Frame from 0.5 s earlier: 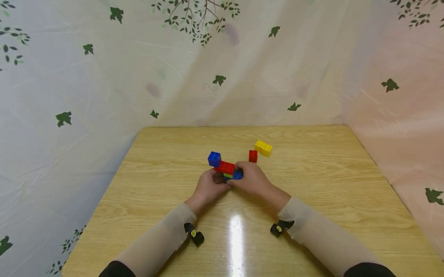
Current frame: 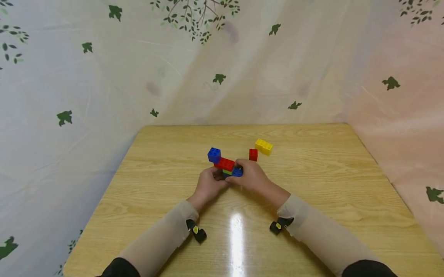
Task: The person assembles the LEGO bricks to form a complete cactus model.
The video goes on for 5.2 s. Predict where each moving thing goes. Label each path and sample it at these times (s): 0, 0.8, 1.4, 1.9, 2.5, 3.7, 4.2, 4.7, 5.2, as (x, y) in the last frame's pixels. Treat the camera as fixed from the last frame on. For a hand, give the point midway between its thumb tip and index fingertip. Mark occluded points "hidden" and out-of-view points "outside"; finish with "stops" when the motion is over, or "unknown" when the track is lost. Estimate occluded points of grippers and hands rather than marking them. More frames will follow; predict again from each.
lime green LEGO plate: hidden (252, 183) (251, 185) (250, 180) (246, 173) (238, 172) stops
right hand: (231, 175) (248, 182) (250, 188) (249, 182) (244, 174) (237, 175) stops

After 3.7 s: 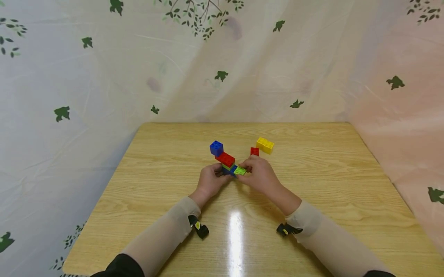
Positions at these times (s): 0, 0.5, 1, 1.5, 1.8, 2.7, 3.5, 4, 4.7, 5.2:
red square LEGO brick: (255, 152) (255, 152) (255, 152) (255, 152) (255, 152) (255, 153) (255, 153) (257, 155) (258, 157) (250, 161)
right hand: (238, 173) (239, 173) (239, 173) (241, 172) (250, 164) (257, 152) (256, 153) (258, 153) (258, 156) (251, 159)

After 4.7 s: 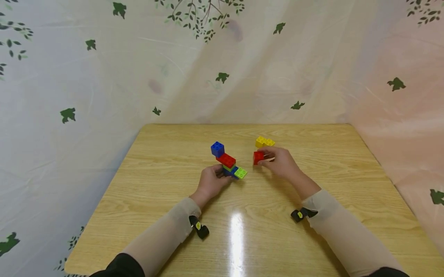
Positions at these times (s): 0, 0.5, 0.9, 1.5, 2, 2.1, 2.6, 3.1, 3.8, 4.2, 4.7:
red square LEGO brick: (259, 158) (250, 161) (248, 165) (247, 170) stops
right hand: (259, 157) (252, 160) (249, 163) (248, 169) (246, 170) (246, 170) (246, 170) (247, 169) (254, 161) (262, 152) (270, 143)

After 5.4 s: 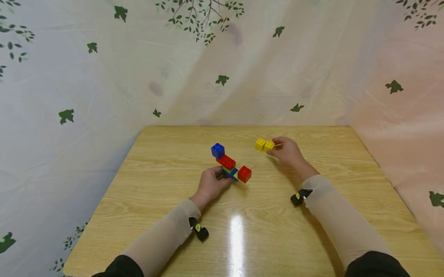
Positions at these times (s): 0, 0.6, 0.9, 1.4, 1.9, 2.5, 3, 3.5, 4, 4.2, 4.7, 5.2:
yellow square LEGO brick: (269, 146) (268, 146) (272, 145) (268, 141) (252, 147) (242, 151) (233, 156) stops
right hand: (271, 146) (270, 147) (272, 146) (268, 142) (253, 147) (242, 153) (234, 158) (231, 159) (231, 160) (231, 161) (231, 161) (237, 154)

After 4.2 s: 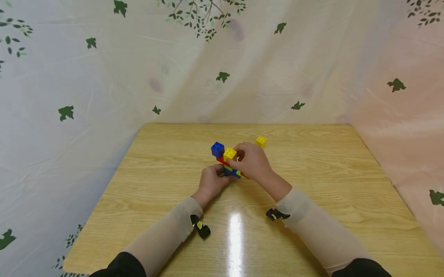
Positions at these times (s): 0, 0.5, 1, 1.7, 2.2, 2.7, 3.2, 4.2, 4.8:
yellow square LEGO brick: (261, 142) (261, 142) (261, 142) (261, 142) (260, 142) (261, 142) (259, 142) (244, 141) (239, 141)
right hand: (231, 159) (231, 159) (238, 152) (265, 139) (264, 142) (262, 143) (261, 143) (245, 142) (239, 143)

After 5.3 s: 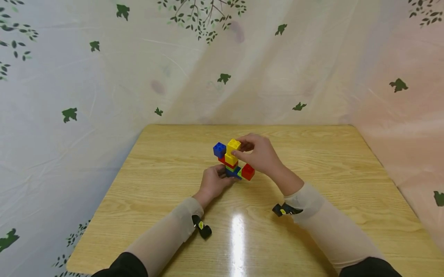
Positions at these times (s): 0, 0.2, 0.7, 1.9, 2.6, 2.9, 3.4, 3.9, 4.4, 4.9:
red square LEGO brick: (248, 172) (248, 173) (247, 175) (248, 174) (250, 168) (251, 167) (252, 165) stops
left hand: (235, 172) (235, 173) (235, 172) (235, 173) (236, 173) (236, 173) (236, 172) (232, 172) (221, 156) (222, 156)
right hand: (234, 148) (233, 149) (232, 151) (233, 152) (243, 159) (251, 166) (249, 168) (250, 167) (252, 165) (253, 166)

